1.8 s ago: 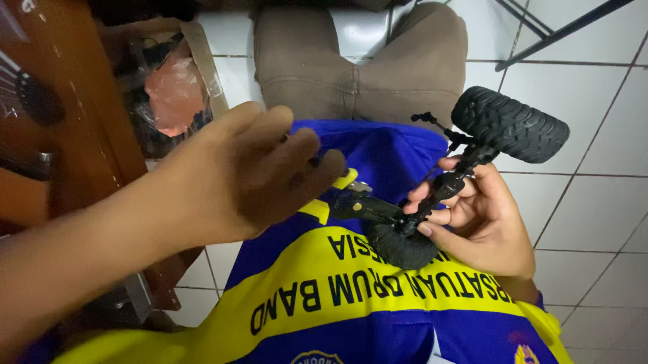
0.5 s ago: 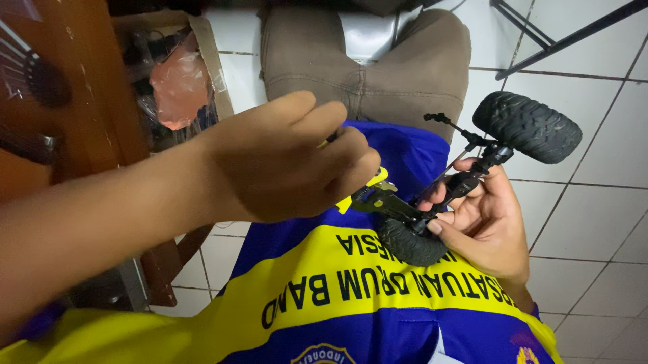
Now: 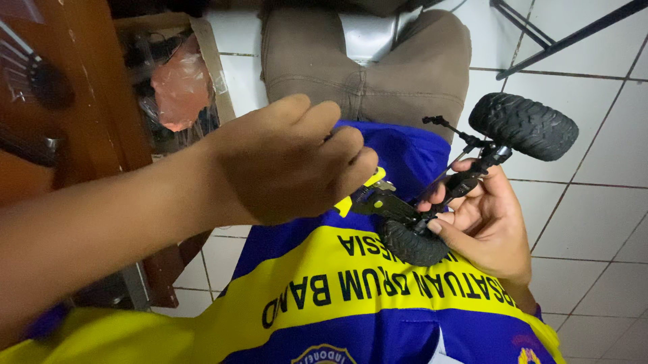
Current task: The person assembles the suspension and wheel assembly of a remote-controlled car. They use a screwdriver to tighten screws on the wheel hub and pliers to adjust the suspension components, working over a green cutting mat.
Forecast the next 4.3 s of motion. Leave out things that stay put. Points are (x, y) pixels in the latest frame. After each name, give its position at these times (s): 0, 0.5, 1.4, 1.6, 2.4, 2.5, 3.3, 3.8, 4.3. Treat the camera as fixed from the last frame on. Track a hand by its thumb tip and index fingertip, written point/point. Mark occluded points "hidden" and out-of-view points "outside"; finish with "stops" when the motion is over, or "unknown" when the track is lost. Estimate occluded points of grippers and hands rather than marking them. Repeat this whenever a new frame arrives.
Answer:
black RC car axle with two wheels: (462, 183) (461, 189) (476, 166) (511, 145) outside outside outside outside outside
yellow-handled wire stripper pliers: (367, 199) (352, 198) (322, 33) outside outside outside stops
left hand: (338, 176)/(336, 157) (298, 209)/(305, 196) (280, 86)/outside (280, 12)/outside outside outside (117, 174)/(124, 178) (186, 103)/(179, 90) outside
right hand: (433, 224)/(456, 166) (433, 226)/(455, 173) (442, 209)/(470, 150) (466, 186)/(509, 123) outside outside outside outside outside

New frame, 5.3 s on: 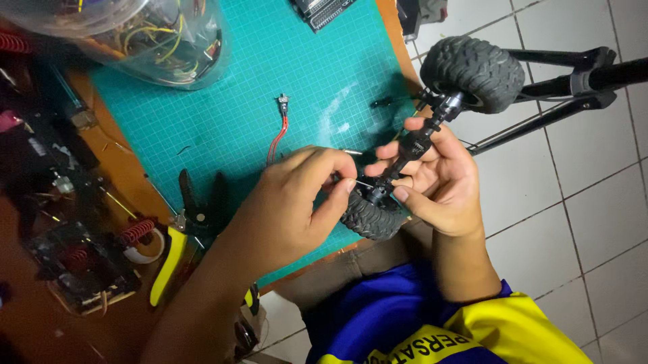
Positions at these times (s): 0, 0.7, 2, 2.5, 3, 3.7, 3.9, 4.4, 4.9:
black RC car axle with two wheels: (415, 145) (418, 153) (421, 152) (423, 157) (425, 170) stops
small silver hex key: (362, 184) (362, 191) (370, 193) (368, 196) (370, 209) (378, 226) (378, 223) (378, 213) (379, 203)
left hand: (350, 188)/(346, 178) (350, 192)/(347, 183) (350, 198)/(359, 186) (357, 198)/(354, 189) (359, 216)/(356, 211) (379, 239)/(367, 229) (376, 230)/(365, 226) (376, 220)/(357, 209) (373, 210)/(344, 214)
right hand: (399, 190)/(410, 122) (399, 199)/(415, 132) (398, 199)/(417, 132) (398, 203)/(420, 137) (397, 215)/(424, 156) (397, 220)/(418, 158) stops

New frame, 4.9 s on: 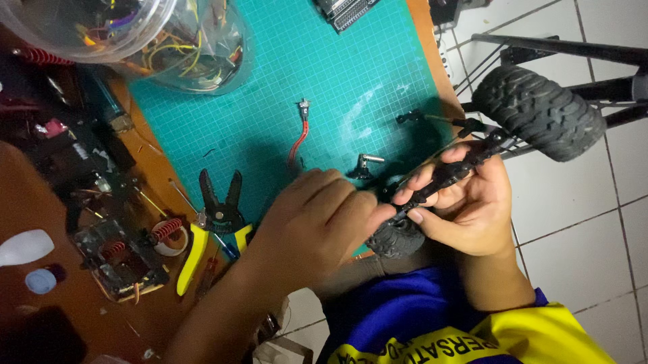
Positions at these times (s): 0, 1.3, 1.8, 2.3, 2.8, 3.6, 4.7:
black RC car axle with two wheels: (450, 174) (447, 177) (453, 186) (459, 183) (472, 187) (463, 186) (447, 183)
small silver hex key: (396, 207) (392, 209) (386, 209) (397, 215) (403, 224) hidden (385, 211)
left hand: (389, 214)/(358, 217) (389, 221)/(362, 222) (382, 201)/(358, 213) (385, 233)/(377, 223) (398, 238)/(367, 227) (396, 229)/(373, 225) (377, 204)/(355, 213)
right hand: (416, 216)/(449, 158) (414, 216)/(442, 162) (415, 221)/(453, 175) (419, 221)/(461, 172) (426, 223)/(478, 182) (424, 226)/(467, 175) (411, 224)/(445, 172)

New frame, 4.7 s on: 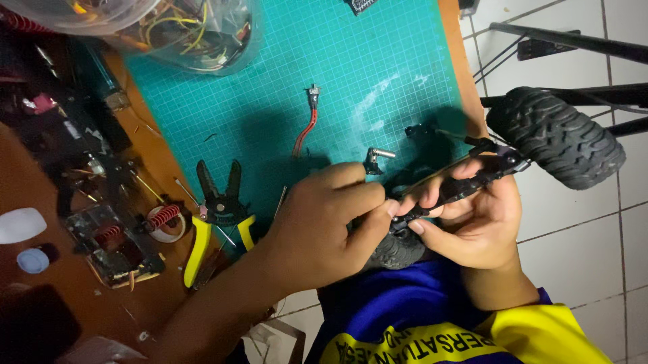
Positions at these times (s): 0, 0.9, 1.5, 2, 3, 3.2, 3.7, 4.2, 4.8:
black RC car axle with two wheels: (458, 188) (463, 172) (422, 178) (407, 165) (413, 163) (415, 161) stops
small silver hex key: (396, 217) (381, 220) (372, 222) (375, 209) (377, 208) (377, 210) (378, 211) (377, 211) (377, 204)
left hand: (388, 210)/(364, 218) (364, 284)/(350, 237) (362, 231)/(358, 219) (370, 217)/(355, 213) (371, 215)/(360, 210) (369, 216)/(362, 211) (371, 217)/(363, 209) (370, 219)/(364, 210) (369, 211)/(362, 205)
right hand: (417, 229)/(458, 177) (421, 213)/(463, 155) (417, 197)/(423, 144) (405, 184)/(405, 129) (409, 183)/(412, 129) (410, 182)/(413, 128) stops

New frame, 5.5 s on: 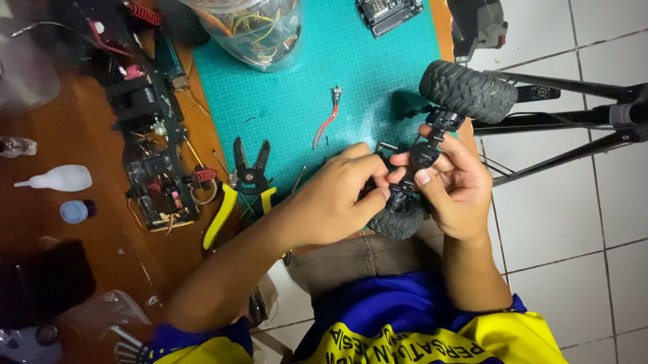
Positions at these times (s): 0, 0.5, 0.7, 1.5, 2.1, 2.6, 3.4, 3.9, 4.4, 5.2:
black RC car axle with two wheels: (424, 155) (424, 154) (425, 153) (450, 145) (455, 140) (453, 137) (459, 140) (460, 143) (463, 142) (466, 141)
left hand: (386, 191)/(380, 186) (387, 189)/(380, 185) (383, 182)/(376, 184) (364, 173)/(357, 170) (374, 173)/(369, 154) (413, 215)/(394, 152) (405, 209)/(396, 147) (402, 209)/(400, 145) (404, 211)/(402, 146) (404, 216)/(401, 148)
right hand: (421, 171)/(425, 130) (421, 172)/(426, 130) (421, 170)/(425, 129) (451, 163)/(452, 120) (454, 157)/(459, 115) (444, 148)/(462, 118) stops

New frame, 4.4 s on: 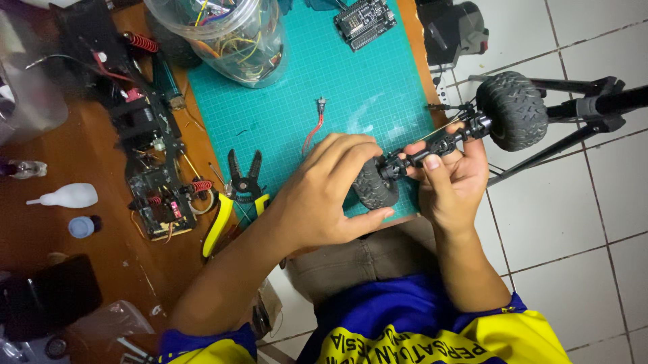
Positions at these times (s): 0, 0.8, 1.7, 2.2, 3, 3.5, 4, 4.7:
black RC car axle with two wheels: (440, 145) (444, 143) (447, 152) (442, 154) (443, 252) (445, 271) (452, 295) (453, 302)
yellow-handled wire stripper pliers: (243, 188) (243, 188) (243, 188) (243, 188) (243, 188) (254, 181) (390, 281) (394, 278)
left hand: (387, 214)/(378, 152) (388, 219)/(378, 154) (370, 208)/(339, 184) (271, 327)/(257, 327) (311, 254)/(220, 258) (292, 253)/(225, 249) (383, 347)/(350, 314) (386, 345)/(350, 301)
right hand: (427, 154)/(447, 127) (429, 154)/(447, 125) (438, 165)/(451, 130) (442, 168)/(443, 132) (463, 257)/(437, 213) (448, 287)/(433, 235) (457, 314)/(437, 257) (455, 319)/(428, 265)

